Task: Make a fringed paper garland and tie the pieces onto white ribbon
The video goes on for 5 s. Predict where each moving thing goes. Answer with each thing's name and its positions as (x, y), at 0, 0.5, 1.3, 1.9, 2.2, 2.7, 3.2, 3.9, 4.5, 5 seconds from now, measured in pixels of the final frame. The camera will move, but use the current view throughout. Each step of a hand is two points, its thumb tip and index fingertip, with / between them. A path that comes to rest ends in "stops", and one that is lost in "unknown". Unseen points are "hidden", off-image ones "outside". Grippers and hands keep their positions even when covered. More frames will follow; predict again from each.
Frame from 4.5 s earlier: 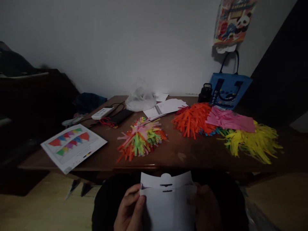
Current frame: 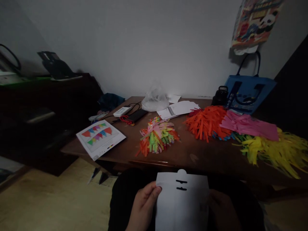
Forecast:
white cardboard garland package: (182, 204) (183, 200) (185, 169) (183, 166) (180, 168) (180, 170) (181, 171) stops
left hand: (162, 188)/(167, 187) (161, 186)/(166, 178) (171, 142)/(172, 140) (179, 149)/(179, 150) (177, 150)/(179, 149) (177, 152)/(179, 149) (178, 152)/(180, 148) (181, 153)/(182, 149) stops
right hand: (202, 194)/(199, 203) (203, 189)/(196, 184) (197, 145)/(193, 142) (196, 156)/(192, 152) (185, 158)/(179, 145) (185, 159)/(178, 145) (186, 159)/(181, 147) (187, 162)/(186, 156) (187, 161)/(186, 158) (186, 162)/(189, 159)

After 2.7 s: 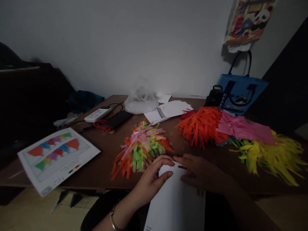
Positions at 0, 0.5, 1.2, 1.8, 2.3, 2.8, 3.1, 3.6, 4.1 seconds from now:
white cardboard garland package: (177, 200) (177, 200) (176, 203) (176, 203) (176, 204) (176, 205) (175, 203) (177, 207) (173, 203)
left hand: (172, 172)/(174, 167) (173, 171)/(175, 165) (176, 174)/(178, 167) (176, 174)/(178, 168) (177, 175)/(180, 168) (175, 173)/(175, 159) (171, 167)/(170, 165) (166, 174)/(173, 170) (160, 166)/(159, 177)
right hand: (182, 179)/(172, 160) (182, 178)/(175, 162) (184, 183)/(182, 174) (184, 182)/(182, 177) (182, 183)/(186, 178) (181, 187)/(186, 184) (185, 180)/(194, 188) (201, 191)/(192, 193) (201, 186)/(191, 187)

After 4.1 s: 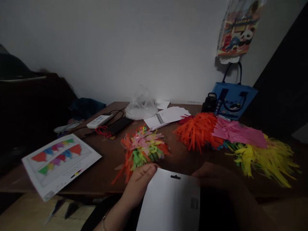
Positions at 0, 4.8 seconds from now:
white cardboard garland package: (170, 203) (151, 155)
multicolored paper tassel bundle: (142, 150) (178, 185)
left hand: (158, 168)/(157, 180) (158, 170)/(159, 163)
right hand: (196, 186)/(188, 189) (181, 175)/(170, 173)

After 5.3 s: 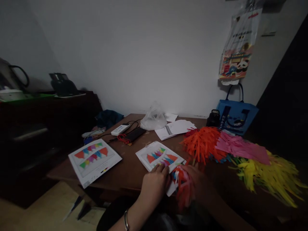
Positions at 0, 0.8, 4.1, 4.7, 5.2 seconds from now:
white cardboard garland package: (160, 160) (161, 162) (167, 219) (175, 174) (173, 176)
multicolored paper tassel bundle: (183, 184) (179, 200) hidden hidden hidden
left hand: (167, 175)/(168, 170) (171, 180)/(174, 174) (160, 209)/(152, 202) (161, 150)/(162, 148) (162, 158)/(158, 147)
right hand: (188, 179)/(179, 167) (173, 181)/(169, 177) outside/(198, 205) (162, 166)/(164, 153) (169, 158)/(170, 149)

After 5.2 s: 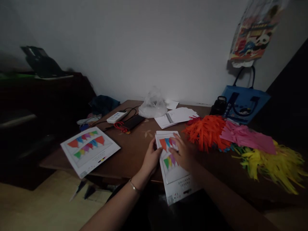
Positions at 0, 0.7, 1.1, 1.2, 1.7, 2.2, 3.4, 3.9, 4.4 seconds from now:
white cardboard garland package: (175, 166) (181, 180) (179, 202) (179, 205) (178, 221) (179, 229) outside outside (177, 230)
left hand: (163, 148)/(159, 137) (164, 170)/(159, 155) unknown
right hand: (171, 148)/(172, 138) (196, 174)/(201, 155) (194, 204)/(199, 184) unknown

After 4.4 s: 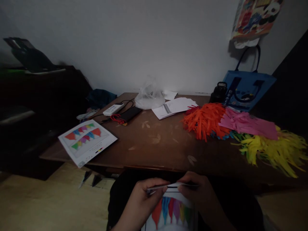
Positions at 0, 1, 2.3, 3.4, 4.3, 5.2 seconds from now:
left hand: (168, 187)/(171, 185) (168, 202)/(170, 193) (167, 191)/(168, 189) (170, 189)/(166, 179) (170, 194)/(165, 170) (185, 201)/(193, 200)
right hand: (179, 188)/(176, 186) (180, 194)/(174, 194) (184, 194)/(176, 185) (173, 192)/(176, 201) (170, 199)/(172, 205) (186, 194)/(195, 206)

